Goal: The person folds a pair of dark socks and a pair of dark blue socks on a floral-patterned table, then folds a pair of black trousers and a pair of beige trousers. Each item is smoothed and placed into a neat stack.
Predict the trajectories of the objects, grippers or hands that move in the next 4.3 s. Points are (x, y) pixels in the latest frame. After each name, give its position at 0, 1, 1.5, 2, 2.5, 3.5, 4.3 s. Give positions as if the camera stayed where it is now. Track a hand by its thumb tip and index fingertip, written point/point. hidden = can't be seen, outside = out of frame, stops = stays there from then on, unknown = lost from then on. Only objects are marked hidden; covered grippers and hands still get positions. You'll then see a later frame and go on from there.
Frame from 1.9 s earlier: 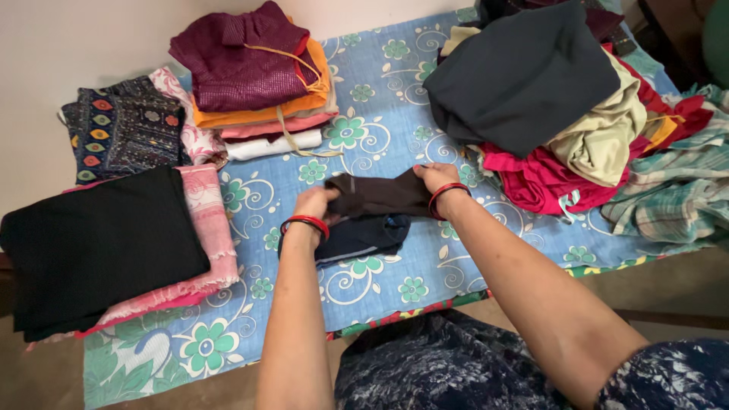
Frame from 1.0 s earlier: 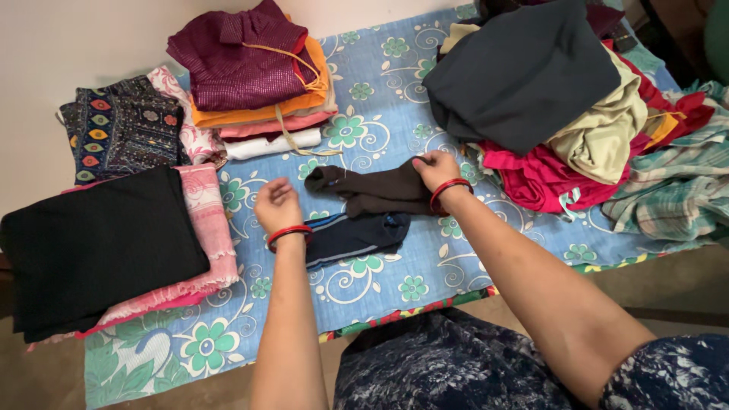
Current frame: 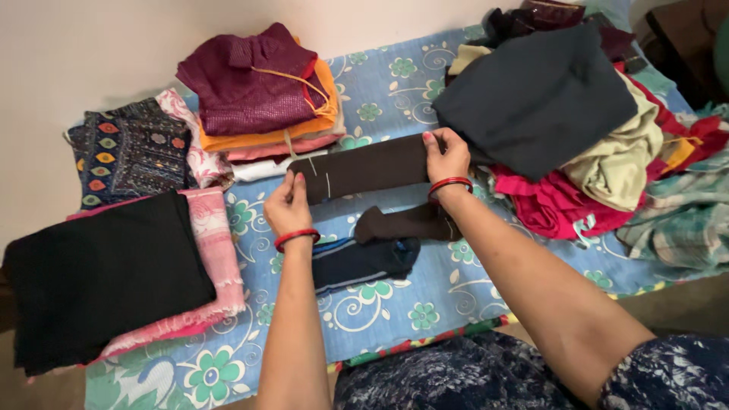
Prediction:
dark brown sock: (364, 167) (355, 188) (357, 180) (357, 181) (359, 179) (363, 187) (363, 187)
dark brown sock: (406, 223) (406, 223) (406, 223) (406, 223) (406, 223) (415, 217) (374, 207)
left hand: (301, 174)/(290, 169) (357, 194)/(355, 174) (352, 188)/(323, 160) (354, 190)/(329, 162) (356, 190)/(332, 161) (383, 208)/(361, 216) (331, 224)/(319, 217)
right hand: (428, 136)/(430, 141) (362, 191)/(351, 167) (370, 188)/(381, 149) (370, 191)/(382, 150) (368, 192)/(381, 149) (439, 199)/(471, 193) (447, 192)/(446, 197)

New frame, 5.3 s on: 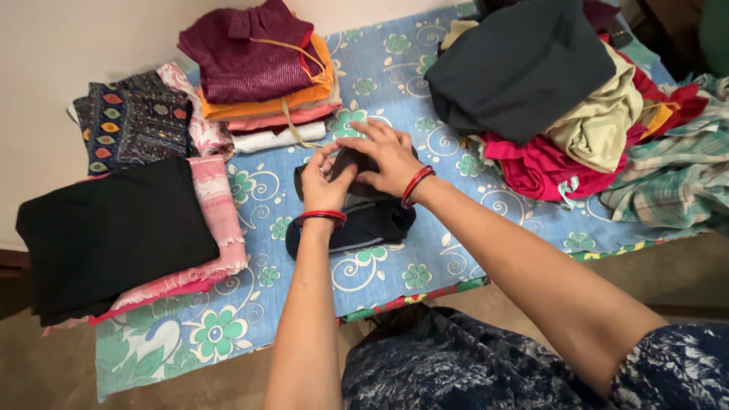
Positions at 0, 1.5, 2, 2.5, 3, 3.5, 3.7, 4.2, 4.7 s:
dark brown sock: (355, 169) (355, 169) (355, 169) (355, 169) (355, 169) (355, 169) (351, 164) (343, 159) (346, 161)
dark brown sock: (359, 162) (366, 166) (377, 174) (374, 177) (388, 173) (358, 163) (349, 157) stops
left hand: (354, 167)/(341, 144) (313, 180)/(302, 174) (350, 182)/(342, 179) (319, 186)/(301, 172) (346, 177)/(335, 190) (301, 161)/(294, 163) (297, 156)/(283, 156) (298, 158)/(289, 152) (353, 149)/(349, 143)
right hand: (363, 176)/(347, 142) (417, 117)/(419, 109) (415, 149)/(426, 148) (432, 159)/(442, 156) (437, 146)/(440, 149) (412, 131)/(414, 133) (403, 124)/(408, 127) (388, 125)/(395, 127) (358, 143)/(353, 135)

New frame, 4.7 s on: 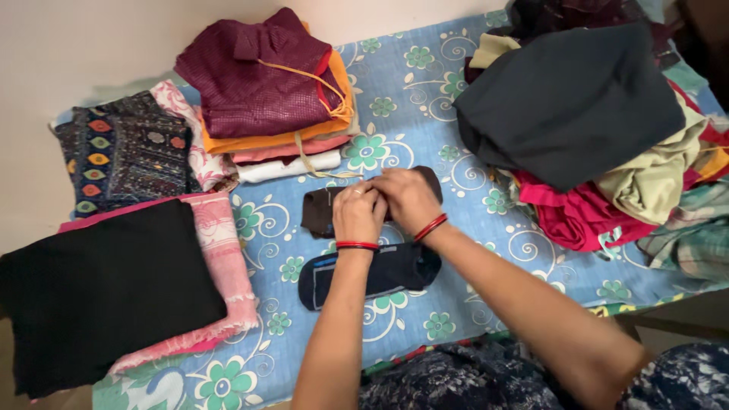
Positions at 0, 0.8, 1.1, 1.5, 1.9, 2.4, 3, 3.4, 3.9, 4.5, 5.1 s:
dark brown sock: (371, 203) (377, 192) (372, 195) (377, 196) (378, 202) (386, 185) (388, 148) (358, 127) (382, 160) (361, 191) (392, 181)
dark brown sock: (371, 200) (377, 190) (372, 193) (377, 194) (378, 199) (399, 171) (403, 157) (498, 147) (489, 164) (474, 205) (472, 251)
left hand: (382, 196)/(377, 188) (368, 199)/(321, 175) (309, 196)/(292, 196) (333, 199)/(315, 198) (339, 216)/(319, 208) (382, 134)/(350, 99) (338, 67)/(345, 62) (337, 33)/(313, 12) (334, 81)/outside (373, 134)/(354, 98) (377, 104)/(346, 85)
right hand: (388, 189)/(381, 178) (391, 203)/(418, 156) (419, 172)/(442, 149) (421, 179)/(436, 174) (429, 199)/(444, 173) (400, 127)/(414, 91) (426, 71)/(440, 64) (506, 77)/(504, 32) (502, 63)/(490, 62) (472, 156)/(456, 135) (466, 201)/(452, 168)

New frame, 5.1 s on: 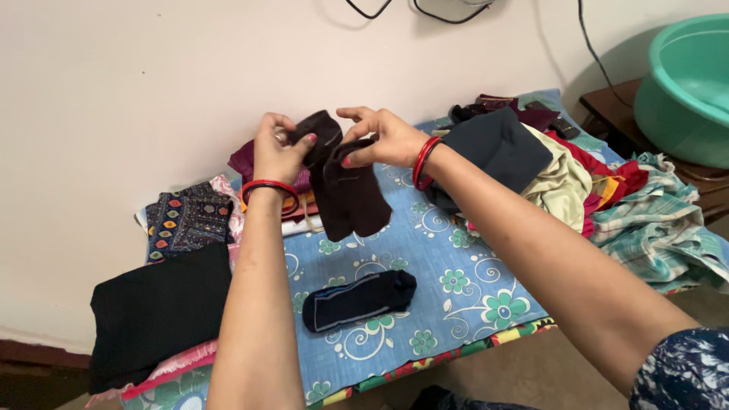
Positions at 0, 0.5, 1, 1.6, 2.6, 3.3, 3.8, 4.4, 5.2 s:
dark brown sock: (325, 177) (354, 169) (295, 163) (320, 171) (312, 190) (337, 170) (356, 170) (376, 176) (352, 142)
dark brown sock: (359, 190) (366, 175) (385, 148) (367, 161) (359, 184) (374, 167) (377, 165) (387, 175) (361, 138)
left hand: (312, 139)/(294, 130) (347, 154)/(333, 138) (287, 138)/(277, 140) (305, 125)/(313, 127) (294, 148)/(302, 151) (325, 129)/(331, 135) (345, 115)/(354, 124) (366, 139)/(366, 132) (364, 167)/(366, 160)
right hand: (348, 162)/(339, 149) (349, 129)/(352, 121) (374, 124)/(375, 86) (354, 133)/(351, 126) (342, 147)/(336, 136) (373, 128)/(364, 120) (366, 119)/(364, 108) (366, 132)/(365, 103) (362, 98)/(359, 87)

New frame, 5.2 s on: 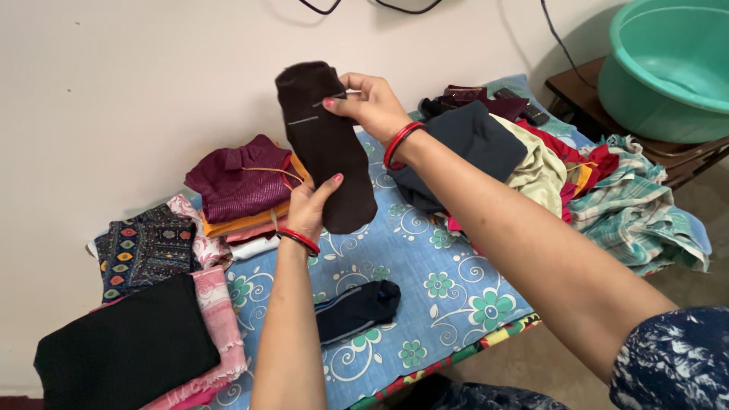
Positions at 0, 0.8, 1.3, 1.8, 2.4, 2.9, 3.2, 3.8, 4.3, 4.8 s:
dark brown sock: (322, 154) (320, 176) (326, 168) (333, 172) (333, 189) (334, 185) (324, 216) (289, 262) (272, 270) (277, 274)
dark brown sock: (331, 148) (324, 173) (328, 165) (335, 170) (335, 188) (335, 184) (325, 213) (288, 260) (272, 268) (276, 272)
left hand: (338, 177)/(340, 169) (293, 150)/(311, 145) (306, 160)/(311, 153) (307, 160)/(325, 160) (297, 164)/(311, 172) (316, 185)/(324, 184) (323, 220)/(314, 210) (280, 273)/(279, 267) (258, 279)/(227, 263) (264, 282)/(233, 271)
right hand: (328, 107)/(324, 95) (354, 165)/(333, 168) (343, 165)/(348, 142) (332, 201)/(330, 185) (338, 169)/(343, 174) (345, 165)/(356, 168) (326, 210)/(348, 194) (298, 269)/(301, 258) (279, 274)/(284, 270) (275, 277)/(282, 275)

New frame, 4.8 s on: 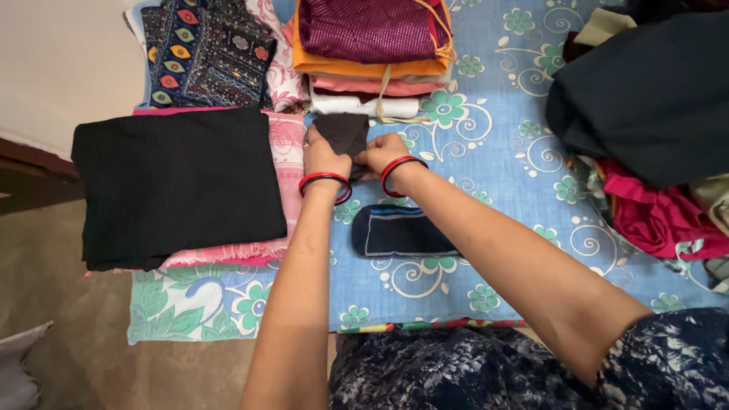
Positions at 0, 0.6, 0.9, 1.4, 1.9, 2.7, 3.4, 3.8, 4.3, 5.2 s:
dark brown sock: (344, 139) (329, 133) stops
dark brown sock: (344, 137) (329, 132) stops
left hand: (339, 155)/(306, 122) (352, 162)/(323, 127) (350, 161)/(322, 127) (348, 159)/(319, 126) (343, 156)/(321, 122) (381, 182)/(368, 141) (427, 233)/(420, 200) (442, 259)/(429, 223) (444, 261)/(431, 222) (451, 264)/(438, 223)
right hand: (356, 156)/(363, 158) (347, 159)/(327, 123) (351, 162)/(337, 132) (350, 164)/(333, 132) (348, 165)/(334, 132) (377, 184)/(375, 150) (431, 245)/(427, 203) (446, 265)/(445, 227) (448, 269)/(444, 230) (454, 277)/(456, 238)

